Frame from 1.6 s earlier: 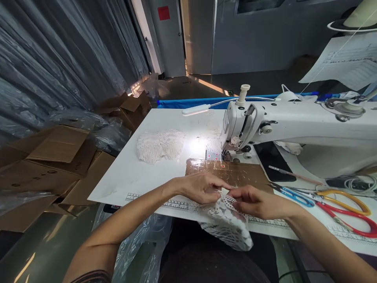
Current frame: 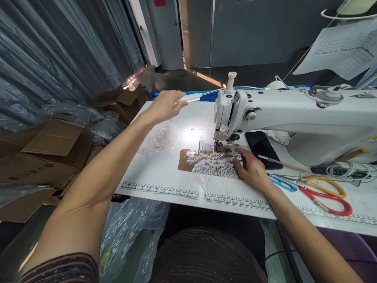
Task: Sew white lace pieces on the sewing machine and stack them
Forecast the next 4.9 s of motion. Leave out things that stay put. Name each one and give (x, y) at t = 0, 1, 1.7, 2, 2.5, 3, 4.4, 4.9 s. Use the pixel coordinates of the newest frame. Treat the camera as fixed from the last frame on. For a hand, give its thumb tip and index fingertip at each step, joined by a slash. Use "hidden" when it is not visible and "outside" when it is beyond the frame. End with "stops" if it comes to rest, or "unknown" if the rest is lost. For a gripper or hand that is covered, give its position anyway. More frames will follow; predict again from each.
white lace piece: (213, 165) (221, 167) (203, 165) stops
left hand: (186, 103)/(187, 103) (206, 178)/(215, 171) (201, 161)/(199, 152) (203, 157)/(197, 145) (196, 157)/(196, 147) stops
right hand: (234, 159)/(235, 150) (232, 160)/(232, 150) (220, 164)/(215, 156) (218, 163)/(213, 157) (218, 163)/(211, 156) (219, 163)/(213, 155) (221, 170)/(211, 165) (221, 172)/(210, 165)

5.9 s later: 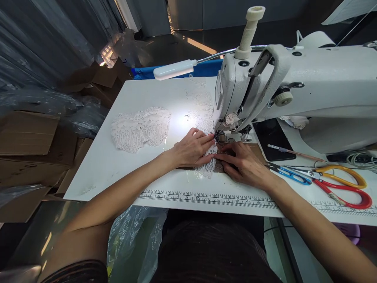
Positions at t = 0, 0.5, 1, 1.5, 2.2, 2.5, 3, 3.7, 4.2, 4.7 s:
white lace piece: (206, 157) (207, 156) (207, 156) (208, 155) (208, 150) (209, 147) (208, 141) stops
left hand: (214, 157)/(216, 146) (213, 155)/(217, 144) (213, 156)/(218, 143) (213, 155)/(215, 151) (214, 154)/(214, 143) (215, 152)/(214, 140) (214, 147)/(212, 133) (212, 151)/(210, 154) (213, 149)/(211, 152) (211, 141)/(210, 141)
right hand: (224, 166)/(213, 158) (223, 165)/(213, 156) (223, 164)/(214, 156) (223, 163)/(214, 156) (221, 156)/(215, 148) (221, 153)/(215, 146) (224, 158)/(217, 147) (225, 152)/(222, 151) (222, 156)/(221, 148) (222, 155)/(213, 147)

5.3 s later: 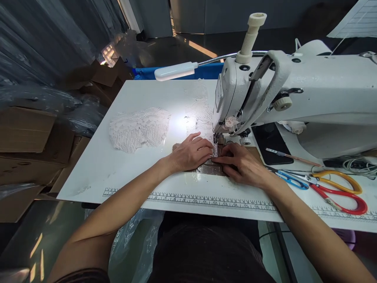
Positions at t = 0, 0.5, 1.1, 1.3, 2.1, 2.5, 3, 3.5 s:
white lace piece: (208, 143) (208, 143) (208, 142) (208, 142) (204, 135) (202, 131) (202, 128) (201, 125)
left hand: (212, 156)/(211, 156) (211, 157)/(209, 159) (210, 156)/(208, 159) (209, 157)/(207, 160) (209, 164)/(211, 158) (209, 163)/(213, 153) (212, 162)/(214, 147) (213, 161)/(214, 143)
right hand: (225, 165)/(211, 162) (223, 158)/(214, 150) (223, 158)/(214, 149) (224, 158)/(214, 149) (223, 157)/(213, 150) (222, 157)/(214, 148) (221, 156)/(214, 147) unknown

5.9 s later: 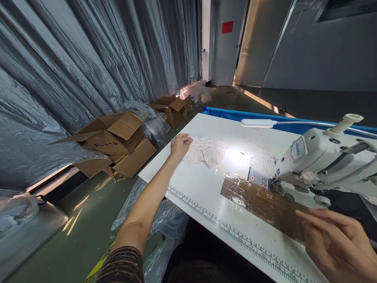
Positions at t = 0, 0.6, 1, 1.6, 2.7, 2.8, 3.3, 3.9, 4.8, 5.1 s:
white lace piece: (201, 152) (233, 171) (267, 234) (277, 205) (254, 202) (255, 202) (253, 202) stops
left hand: (191, 141)/(192, 141) (241, 194)/(245, 196) (264, 200)/(257, 192) (264, 210)/(267, 200) (255, 193)/(252, 180) (255, 193)/(252, 180) (259, 192)/(249, 176) (257, 193)/(249, 176) stops
right hand: (304, 226)/(298, 215) (271, 231)/(269, 200) (299, 245)/(294, 251) (296, 201)/(291, 204) (274, 204)/(265, 190) (273, 204)/(264, 189) (282, 210)/(269, 197) (277, 214)/(265, 197) (292, 211)/(274, 200) (280, 223)/(263, 212)

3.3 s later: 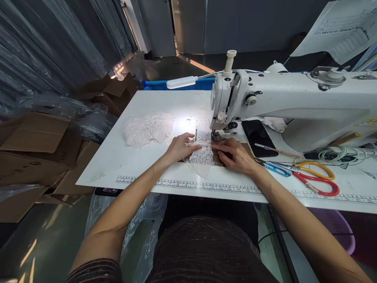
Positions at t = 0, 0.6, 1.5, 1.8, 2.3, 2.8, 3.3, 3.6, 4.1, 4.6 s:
left hand: (202, 148)/(195, 138) (201, 149)/(195, 138) (200, 150)/(193, 138) (200, 150)/(193, 138) (201, 149)/(201, 149) (198, 144)/(197, 144) (197, 143)/(195, 147) (203, 145)/(200, 143) (205, 151)/(207, 144) (209, 151)/(212, 134)
right hand: (219, 154)/(210, 148) (217, 158)/(208, 150) (225, 151)/(214, 148) (219, 163)/(208, 161) (219, 164)/(207, 162) (219, 164)/(207, 161) (219, 164)/(208, 162) (219, 163)/(208, 160) (208, 150)/(207, 149) (211, 148)/(210, 142)

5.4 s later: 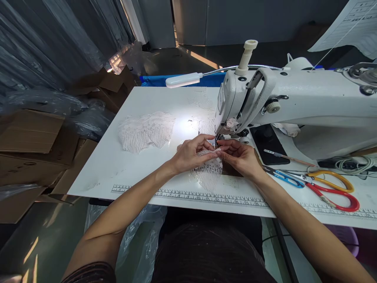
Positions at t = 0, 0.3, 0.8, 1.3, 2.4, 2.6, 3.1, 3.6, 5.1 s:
white lace piece: (209, 167) (206, 163) (207, 160) (209, 161) (208, 158) (208, 158) (208, 157) stops
left hand: (218, 157)/(216, 140) (213, 148)/(210, 137) (209, 141)/(210, 141) (214, 158)/(214, 149) (215, 157)/(216, 146) (215, 157)/(216, 146) (215, 156)/(218, 145) (215, 156)/(218, 145) (216, 152)/(217, 146)
right hand: (217, 153)/(216, 146) (219, 157)/(212, 150) (224, 169)/(213, 161) (227, 159)/(215, 153) (224, 165)/(215, 158) (224, 165)/(215, 157) (224, 164)/(214, 156) (225, 164)/(215, 156) (224, 162)/(216, 152)

